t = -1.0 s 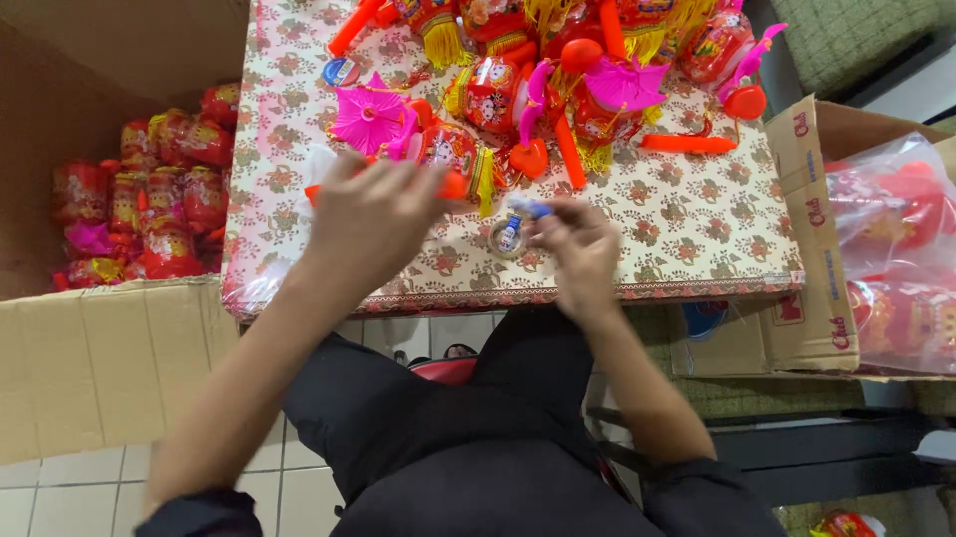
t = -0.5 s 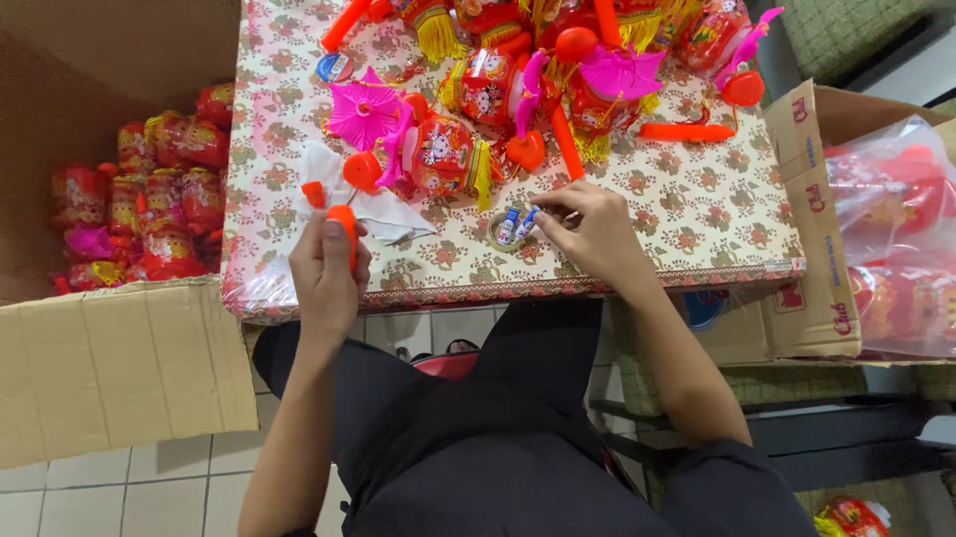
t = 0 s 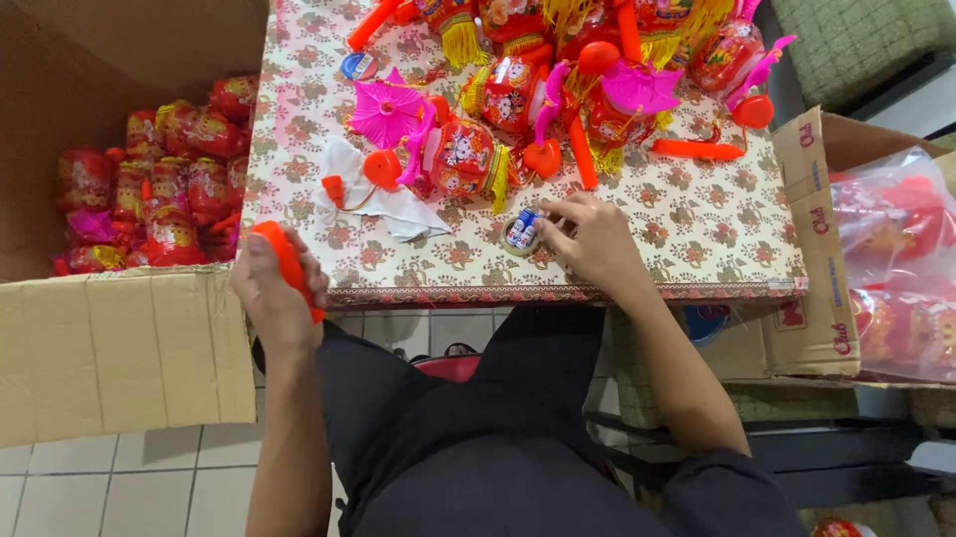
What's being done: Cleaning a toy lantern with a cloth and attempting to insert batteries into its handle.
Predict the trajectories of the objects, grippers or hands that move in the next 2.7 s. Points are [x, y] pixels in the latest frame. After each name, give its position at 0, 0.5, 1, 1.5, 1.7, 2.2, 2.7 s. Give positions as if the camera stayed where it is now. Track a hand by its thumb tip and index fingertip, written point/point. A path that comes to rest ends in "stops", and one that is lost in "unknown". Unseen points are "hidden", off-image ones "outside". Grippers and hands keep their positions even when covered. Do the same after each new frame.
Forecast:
orange lantern handle: [288, 270] [281, 273] [270, 282] [366, 253] [364, 257] [356, 295] [357, 286]
small orange battery cap: [333, 189] [330, 177] [326, 165] [405, 195] [402, 219] [378, 270] [387, 254]
left hand: [244, 236]/[305, 247] [288, 266]/[301, 255] [279, 279]/[288, 271] [370, 254]/[381, 238] [374, 260]/[378, 236] [369, 286]/[379, 303] [373, 284]/[382, 271]
right hand: [536, 219]/[538, 205] [334, 205]/[328, 182] [318, 187]/[324, 143] [404, 209]/[381, 183] [397, 232]/[392, 220] [384, 271]/[386, 275] [391, 261]/[378, 242]

